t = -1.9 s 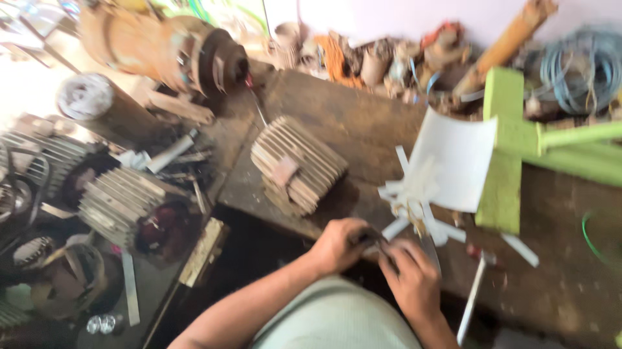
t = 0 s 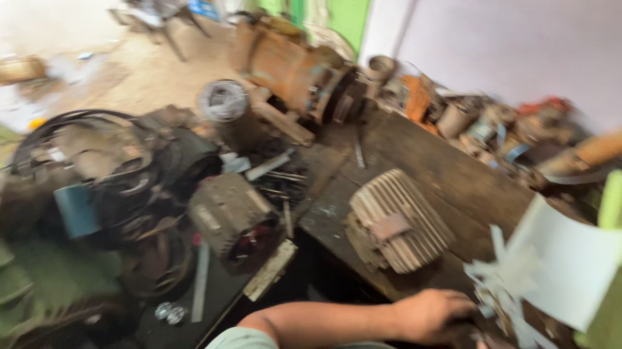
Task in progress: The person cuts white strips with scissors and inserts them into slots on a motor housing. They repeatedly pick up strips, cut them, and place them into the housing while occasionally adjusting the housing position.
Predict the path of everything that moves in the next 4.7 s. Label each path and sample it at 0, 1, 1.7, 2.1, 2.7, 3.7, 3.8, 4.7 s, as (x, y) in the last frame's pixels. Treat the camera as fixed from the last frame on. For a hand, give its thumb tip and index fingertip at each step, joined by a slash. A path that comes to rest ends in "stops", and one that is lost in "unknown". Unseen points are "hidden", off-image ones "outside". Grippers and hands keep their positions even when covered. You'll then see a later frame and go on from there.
gold-handled scissors: (505, 325) (505, 325) (506, 330) outside outside outside outside outside
white insulation strip: hidden outside (443, 311) (461, 312) (464, 315) (457, 314) (458, 313) (467, 305)
left hand: (467, 332)/(475, 314) outside/(474, 340) outside/(466, 345) outside/(480, 341) outside/(485, 342) outside outside outside/(491, 348)
right hand: (479, 331)/(485, 325) outside (502, 330)/(518, 320) outside outside/(504, 348) outside outside outside

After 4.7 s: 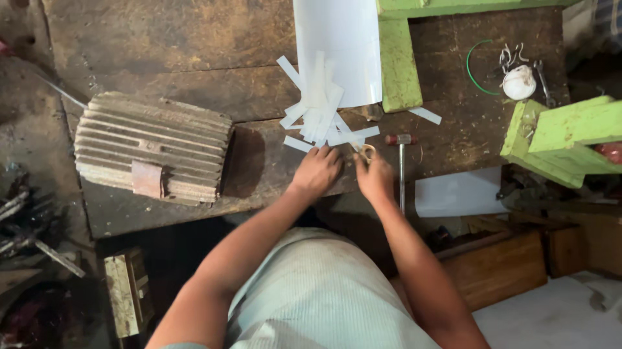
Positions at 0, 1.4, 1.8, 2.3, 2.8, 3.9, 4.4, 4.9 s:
gold-handled scissors: (367, 157) (361, 144) (358, 148) stops
white insulation strip: (302, 146) (294, 158) (301, 172) (245, 162) hidden hidden hidden hidden
left hand: (336, 167)/(336, 162) (328, 179)/(344, 160) (291, 170)/(287, 154) (232, 214)/(221, 205) (220, 244)/(212, 237) (210, 236)/(201, 228) (146, 216)/(138, 207) (61, 121)/(90, 116)
right hand: (354, 153)/(364, 148) (354, 140)/(370, 128) (303, 179)/(302, 162) (238, 168)/(239, 154) (220, 154)/(220, 143) (227, 155)/(222, 148) (236, 158)/(222, 145) (229, 157)/(219, 147)

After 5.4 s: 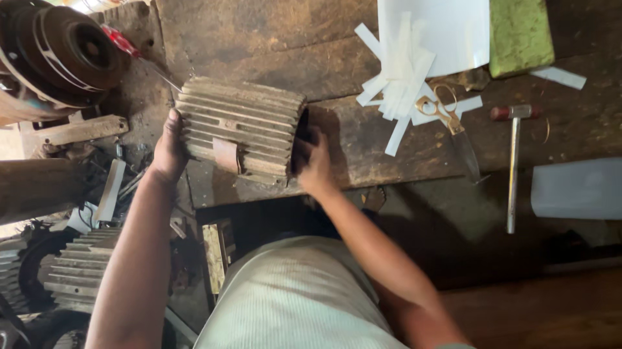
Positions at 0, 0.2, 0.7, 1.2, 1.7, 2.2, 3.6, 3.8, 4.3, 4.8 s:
white insulation strip: (448, 111) (448, 111) (448, 111) (448, 111) (448, 111) (438, 111) (410, 178) (413, 188) (423, 185) (402, 178)
long white insulation strip: (398, 135) (398, 135) (398, 135) (376, 133) (367, 116) (354, 88) (344, 87) stops
pile of white strips: (402, 74) (402, 74) (402, 74) (402, 74) (404, 73) (400, 55) (393, 58) stops
left hand: (169, 109)/(198, 105) (168, 111)/(194, 106) (154, 124)/(156, 115) (372, 186)/(373, 156) (400, 153)/(409, 121) (390, 111)/(401, 81) (404, 181)/(398, 172) (402, 184)/(397, 175) (422, 179)/(418, 165) (404, 184)/(390, 172)
right hand: (295, 154)/(288, 136) (301, 156)/(291, 135) (395, 179)/(397, 157) (391, 144)/(392, 128) (406, 156)/(413, 131) (401, 143)/(418, 112) (416, 175)/(419, 165) (419, 193)/(417, 180) (434, 161)/(439, 154) (416, 159)/(416, 149)

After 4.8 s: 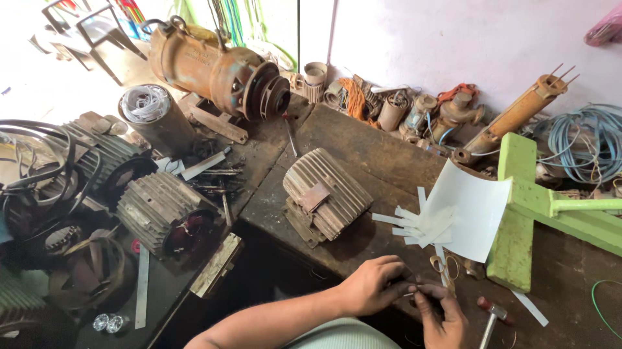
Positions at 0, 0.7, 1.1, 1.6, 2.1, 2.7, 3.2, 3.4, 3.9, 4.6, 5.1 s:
gold-handled scissors: (448, 279) (448, 279) (448, 279) (448, 279) (448, 279) (434, 289) (418, 294) (428, 284) (425, 284) (456, 308) (441, 292)
white insulation strip: (410, 292) (409, 284) (395, 272) (395, 288) (400, 297) (388, 260) (394, 259) (395, 258) (394, 259) (418, 305) (390, 250)
left hand: (414, 292)/(407, 281) (386, 282)/(393, 262) (392, 277)/(391, 259) (406, 273)/(406, 266) (402, 290)/(401, 285) (395, 294)/(407, 279) (395, 297)/(409, 280) (397, 296)/(412, 277) (401, 295)/(409, 285) (419, 278)/(413, 269) (415, 281)/(415, 278)
right hand: (417, 295)/(421, 289) (420, 287)/(432, 285) (396, 279)/(400, 271) (418, 288)/(423, 286) (412, 301)/(418, 302) (429, 290)/(447, 283) (421, 292)/(425, 286) (420, 281)/(425, 276) (427, 285)/(432, 278) (425, 288)/(431, 290) (431, 283)/(439, 284)

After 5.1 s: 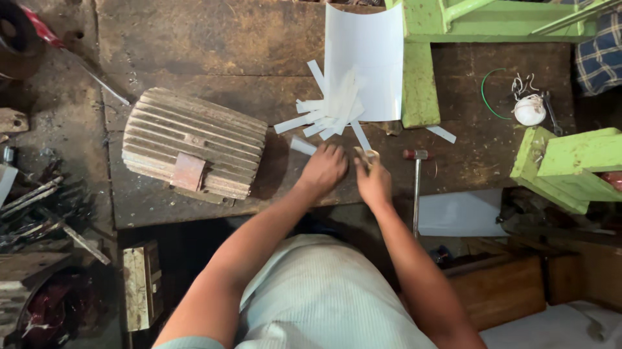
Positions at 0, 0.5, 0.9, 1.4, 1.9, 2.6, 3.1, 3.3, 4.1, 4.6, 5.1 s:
gold-handled scissors: (367, 159) (352, 159) (347, 169) (364, 144) (374, 152) stops
white insulation strip: (306, 147) (315, 152) (314, 152) (302, 153) (281, 195) hidden hidden hidden (253, 175) hidden hidden
left hand: (342, 164)/(341, 160) (333, 184)/(339, 160) (335, 183)/(339, 165) (331, 163)/(338, 146) (270, 194)/(266, 191) (231, 228)/(224, 224) (232, 224)/(225, 218) (230, 227)/(223, 222) (124, 174)/(113, 174) (112, 133)/(129, 129) (113, 135)/(134, 130)
right hand: (356, 157)/(363, 152) (348, 157)/(350, 150) (353, 161)/(351, 151) (353, 153)/(365, 137) (280, 201)/(277, 186) (239, 175)/(237, 165) (235, 172)/(233, 150) (245, 176)/(240, 147) (246, 181)/(246, 167) (242, 179)/(241, 166) (237, 168)/(233, 152)

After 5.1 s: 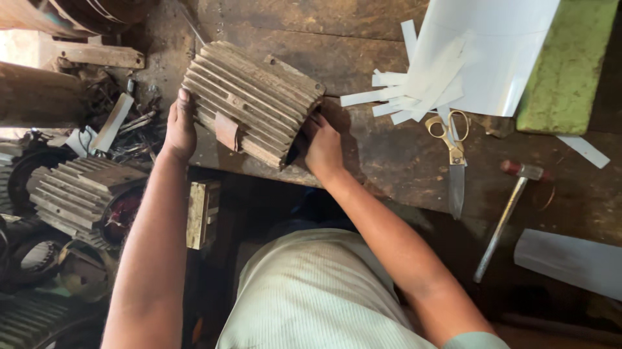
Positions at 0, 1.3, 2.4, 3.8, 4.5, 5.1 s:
white insulation strip: hidden (344, 210) (363, 195) hidden (365, 227) (381, 131)
left hand: (183, 83)/(210, 81) (338, 208)/(337, 186) (361, 200)/(353, 185) (369, 198)/(368, 179) (374, 211)/(374, 201) (420, 161)/(425, 151)
right hand: (295, 135)/(294, 118) (371, 192)/(371, 176) (398, 169)/(401, 163) (442, 146)/(444, 140) (392, 218)/(399, 215) (446, 144)/(478, 119)

